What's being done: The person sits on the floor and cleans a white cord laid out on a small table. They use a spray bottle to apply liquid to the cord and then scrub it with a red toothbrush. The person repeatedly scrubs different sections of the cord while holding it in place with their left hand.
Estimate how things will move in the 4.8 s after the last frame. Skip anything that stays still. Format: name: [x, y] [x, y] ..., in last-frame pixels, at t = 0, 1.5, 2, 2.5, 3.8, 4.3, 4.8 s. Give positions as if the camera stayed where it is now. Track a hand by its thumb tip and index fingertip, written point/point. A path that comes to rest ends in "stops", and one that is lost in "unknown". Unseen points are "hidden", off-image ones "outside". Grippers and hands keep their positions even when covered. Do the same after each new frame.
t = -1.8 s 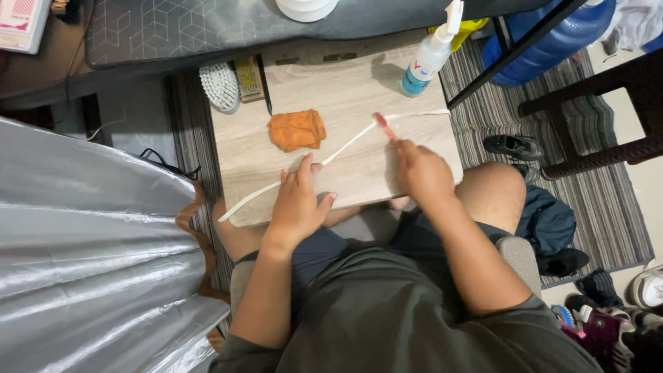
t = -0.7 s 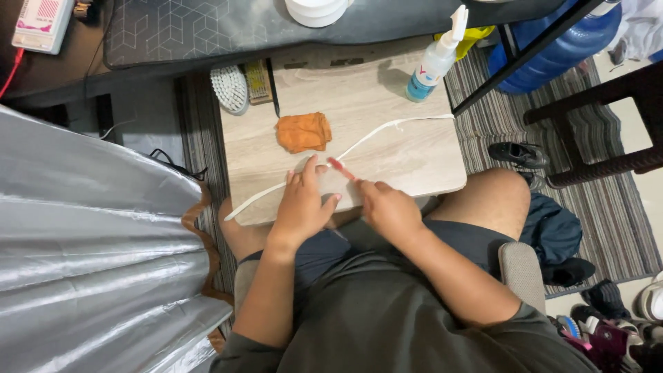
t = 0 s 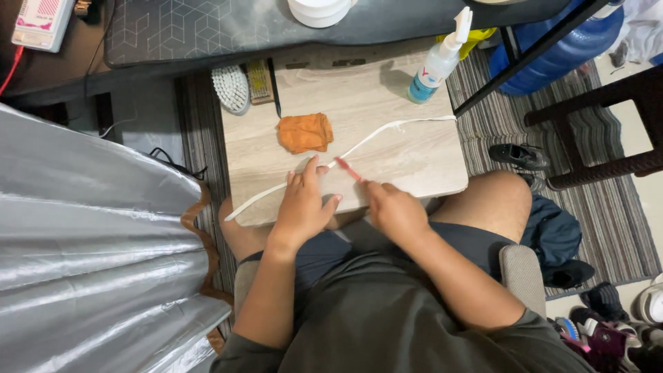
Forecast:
red toothbrush: [353, 173] [347, 180] [387, 139] [358, 159] [360, 173] [393, 151] [374, 164]
left hand: [338, 201]/[316, 159] [338, 202]/[318, 160] [337, 202]/[318, 160] [337, 201]/[316, 161] [335, 209]/[322, 174] stops
right hand: [372, 198]/[372, 194] [361, 193]/[371, 195] [397, 154]/[406, 156] [370, 175]/[379, 175] [376, 197]/[383, 196] [402, 171]/[413, 175] [388, 186]/[394, 185]

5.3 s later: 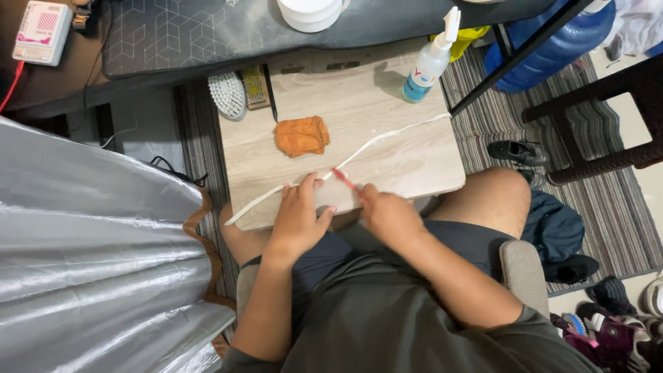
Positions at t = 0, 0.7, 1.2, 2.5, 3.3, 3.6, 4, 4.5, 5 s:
red toothbrush: [349, 183] [350, 181] [344, 190] [346, 187] [341, 183] [385, 142] [357, 169] [341, 190] [361, 163]
right hand: [363, 203]/[372, 202] [365, 199]/[372, 199] [360, 207]/[367, 207] [361, 203]/[369, 204] [357, 200]/[364, 199] [393, 157]/[404, 159] [369, 185]/[377, 186] [354, 207]/[362, 205] [377, 176]/[385, 180]

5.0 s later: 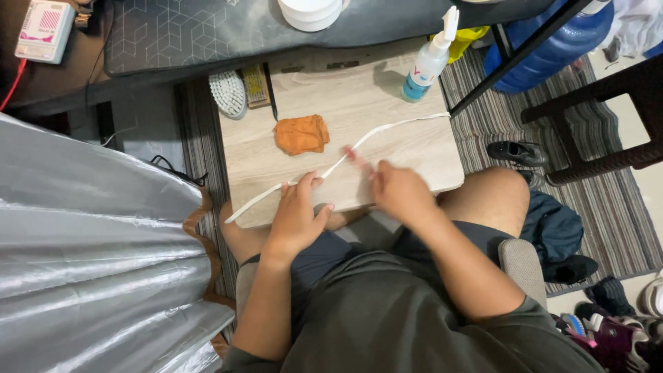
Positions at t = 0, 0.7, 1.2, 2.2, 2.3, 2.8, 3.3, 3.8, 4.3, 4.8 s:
red toothbrush: [362, 164] [362, 165] [383, 151] [337, 189] [346, 179] [348, 184] [388, 142] [365, 158] [341, 185] [349, 176]
right hand: [377, 177]/[385, 180] [377, 181]/[384, 184] [394, 167]/[402, 168] [352, 200]/[360, 201] [358, 191]/[367, 191] [361, 197]/[365, 197] [397, 156]/[407, 157] [376, 173]/[384, 173] [356, 199]/[363, 197] [363, 190]/[369, 193]

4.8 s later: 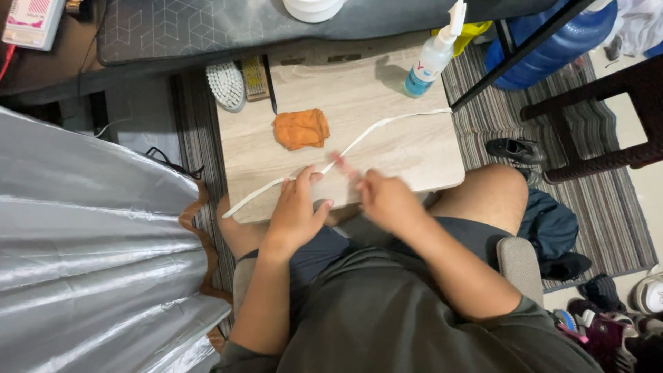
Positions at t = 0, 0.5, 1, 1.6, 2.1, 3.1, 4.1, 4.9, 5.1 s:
red toothbrush: [350, 171] [381, 138] [366, 152] [365, 154] [334, 180] [370, 153] [338, 179] [357, 160] [387, 137]
left hand: [329, 205]/[312, 168] [321, 200]/[305, 163] [313, 201]/[300, 161] [313, 201]/[303, 162] [314, 202]/[303, 162] [314, 201]/[305, 161] [316, 205]/[312, 169] stops
right hand: [364, 186]/[370, 189] [392, 154]/[400, 155] [378, 167]/[386, 168] [377, 169]/[384, 170] [349, 194]/[355, 194] [400, 176]/[381, 168] [358, 195]/[349, 182] [377, 183]/[371, 172] [402, 160]/[400, 148]

